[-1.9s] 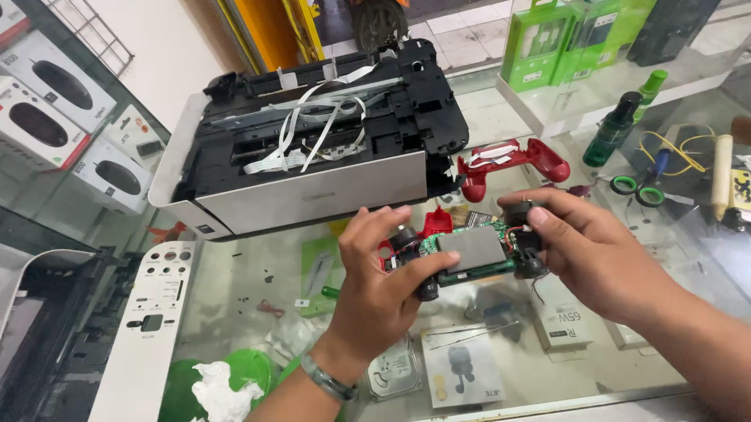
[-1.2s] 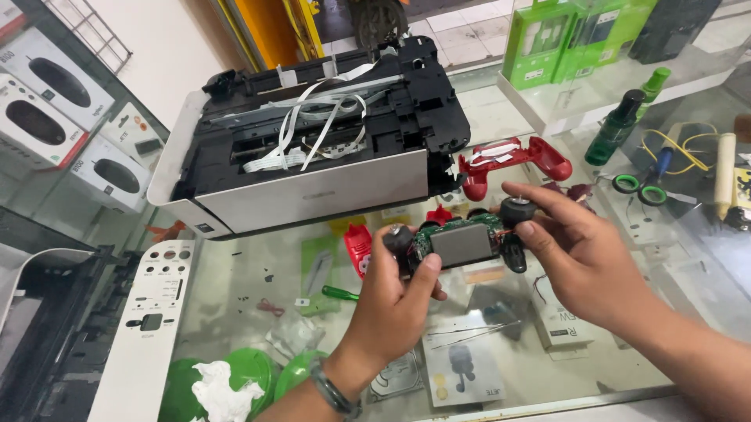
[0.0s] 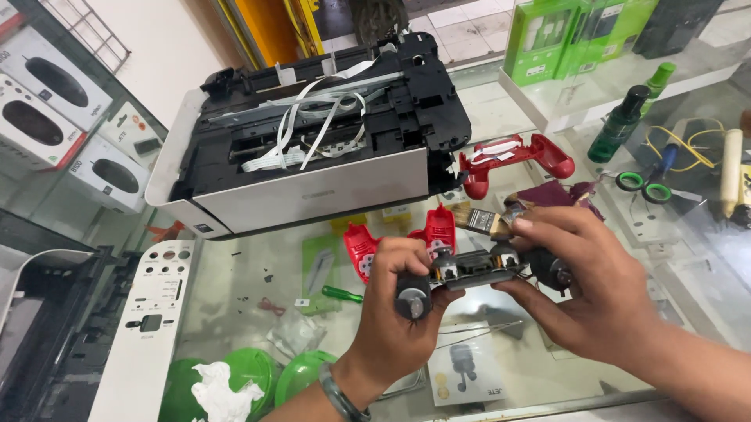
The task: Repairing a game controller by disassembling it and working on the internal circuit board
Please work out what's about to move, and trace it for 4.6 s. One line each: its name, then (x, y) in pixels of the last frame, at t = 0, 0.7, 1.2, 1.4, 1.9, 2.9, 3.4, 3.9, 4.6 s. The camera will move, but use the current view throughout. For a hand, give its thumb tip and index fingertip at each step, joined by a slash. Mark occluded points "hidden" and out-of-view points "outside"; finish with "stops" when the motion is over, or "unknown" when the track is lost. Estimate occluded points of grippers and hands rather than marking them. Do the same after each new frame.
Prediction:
game controller circuit board assembly: (475, 270) (480, 294) (484, 303) (483, 303) (484, 299) (483, 290) (482, 292) (480, 280) (480, 281)
left hand: (454, 288)/(419, 272) (447, 312)/(432, 302) (453, 320)/(458, 309) (446, 315)/(445, 318) (459, 318)/(463, 295) (480, 316)/(444, 280) (452, 314)/(455, 297) (468, 296)/(451, 266) (470, 301)/(443, 265)
right hand: (500, 285)/(523, 221) (515, 306)/(538, 282) (518, 318)/(550, 311) (520, 320)/(553, 317) (523, 315)/(544, 302) (507, 301)/(546, 269) (507, 301)/(526, 274) (501, 287)/(511, 251) (502, 296)/(537, 263)

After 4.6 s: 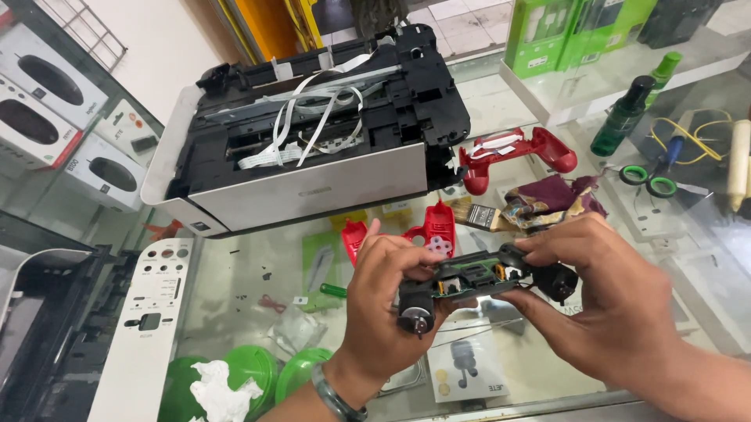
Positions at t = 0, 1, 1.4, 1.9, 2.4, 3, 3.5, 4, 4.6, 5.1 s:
left hand: (468, 299)/(441, 262) (448, 295)/(440, 274) (471, 306)/(436, 268) (469, 304)/(441, 269) (473, 310)/(444, 267) (470, 307)/(444, 269) (472, 309)/(443, 269) (474, 310)/(445, 271) (473, 309)/(444, 271) (465, 295)/(431, 255)
right hand: (501, 293)/(538, 260) (502, 294)/(540, 262) (502, 297)/(542, 259) (501, 302)/(542, 261) (507, 308)/(542, 270) (505, 305)/(558, 280) (507, 305)/(564, 286) (508, 304)/(568, 288) (508, 303)/(566, 287) (494, 295)/(511, 225)

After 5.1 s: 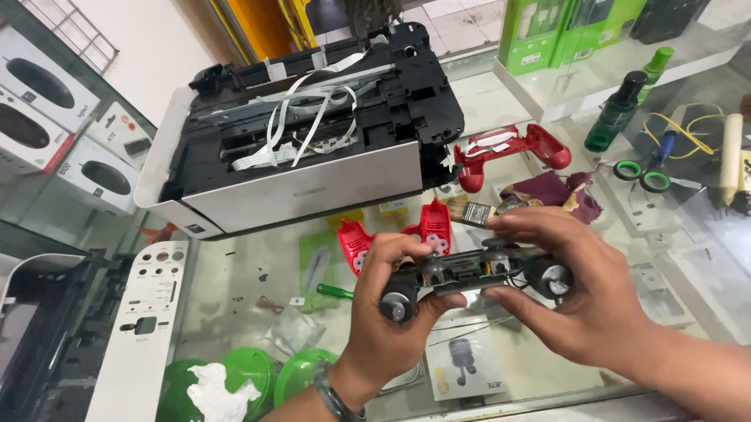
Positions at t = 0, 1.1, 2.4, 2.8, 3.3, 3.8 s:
game controller circuit board assembly: (467, 272) (469, 272) (467, 270) (470, 270) (464, 275) (434, 239)
metal tweezers: (474, 328) (474, 328) (474, 328) (474, 328) (474, 328) (448, 331)
left hand: (462, 294)/(427, 254) (464, 294)/(438, 253) (462, 289)/(450, 255) (469, 291)/(453, 254) (472, 292)/(460, 255) (431, 261)/(404, 221)
right hand: (490, 293)/(506, 223) (491, 289)/(493, 240) (483, 284)/(481, 267) (486, 285)/(485, 276) (486, 279)/(483, 272) (470, 317)/(480, 324)

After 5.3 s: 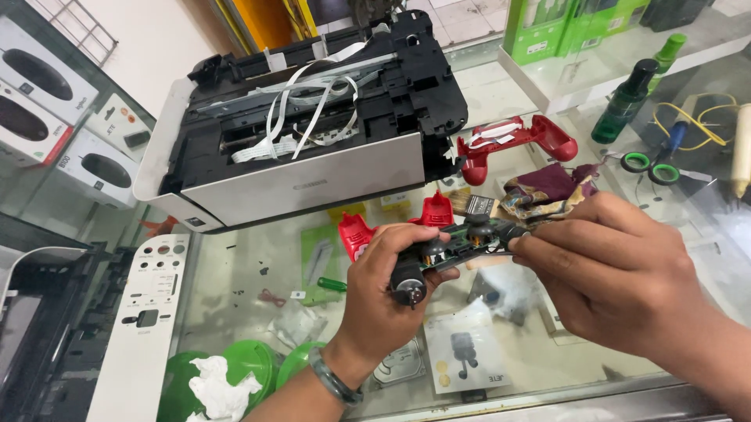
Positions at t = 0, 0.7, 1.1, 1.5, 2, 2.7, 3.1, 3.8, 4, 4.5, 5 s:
metal tweezers: (507, 252) (504, 263) (513, 258) (506, 259) stops
left hand: (446, 268)/(436, 235) (456, 271)/(445, 241) (443, 265)/(431, 234) (450, 268)/(438, 238) (453, 272)/(442, 242) (447, 270)/(437, 241) (458, 274)/(440, 245) stops
right hand: (527, 251)/(517, 248) (535, 267)/(526, 263) (541, 260)/(537, 251) (533, 260)/(524, 254) (531, 264)/(522, 263) (536, 267)/(529, 253) (532, 271)/(525, 261) (530, 270)/(519, 257) stops

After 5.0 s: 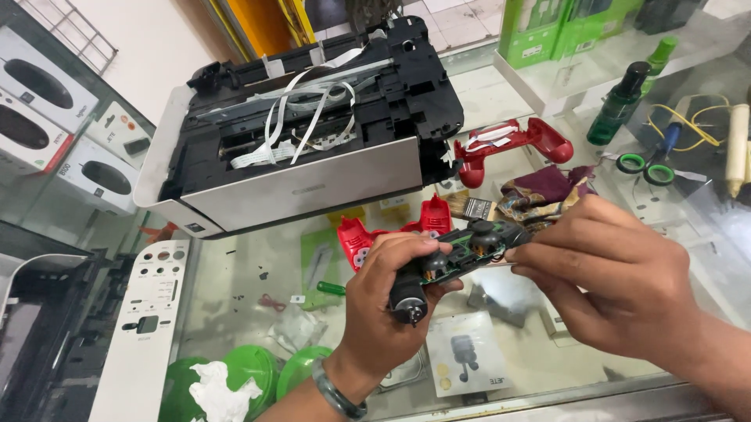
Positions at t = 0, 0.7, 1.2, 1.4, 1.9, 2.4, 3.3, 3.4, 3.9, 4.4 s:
metal tweezers: (502, 263) (513, 253) (506, 262) (506, 263) (508, 264) (512, 260) (513, 263) (513, 264) (519, 258) (509, 258)
right hand: (523, 267)/(517, 256) (530, 254)/(529, 243) (519, 262)/(518, 251) (519, 260)/(520, 250) (518, 269)/(514, 251) (529, 261)/(526, 248) (526, 267)/(524, 251) (523, 266)/(522, 250) (528, 266)/(524, 250) (517, 262)/(516, 244)

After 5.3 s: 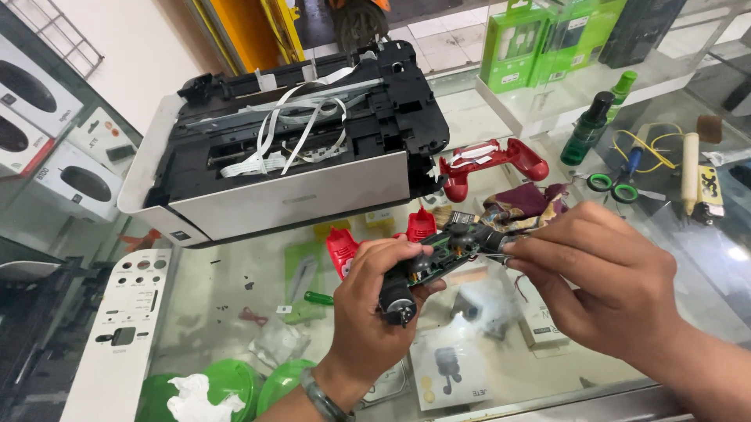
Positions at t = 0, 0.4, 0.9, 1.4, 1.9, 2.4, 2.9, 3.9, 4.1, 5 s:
metal tweezers: (499, 257) (500, 261) (506, 264) (494, 271) (487, 271) (486, 270) (491, 267) (485, 270) (485, 270) (502, 276)
left hand: (433, 279)/(419, 251) (431, 282)/(401, 259) (434, 283)/(401, 263) (434, 285)/(402, 265) (441, 286)/(412, 267) (440, 288)/(413, 267) (436, 281)/(407, 258) (438, 289)/(421, 269) (440, 287)/(421, 264) (440, 283)/(414, 255)
right hand: (520, 257)/(510, 251) (514, 267)/(512, 255) (516, 267)/(518, 257) (508, 276)/(512, 266) (499, 278)/(498, 268) (498, 279)/(495, 266) (502, 273)/(508, 264) (494, 279)/(489, 271) (494, 277)/(489, 270) (502, 282)/(497, 268)

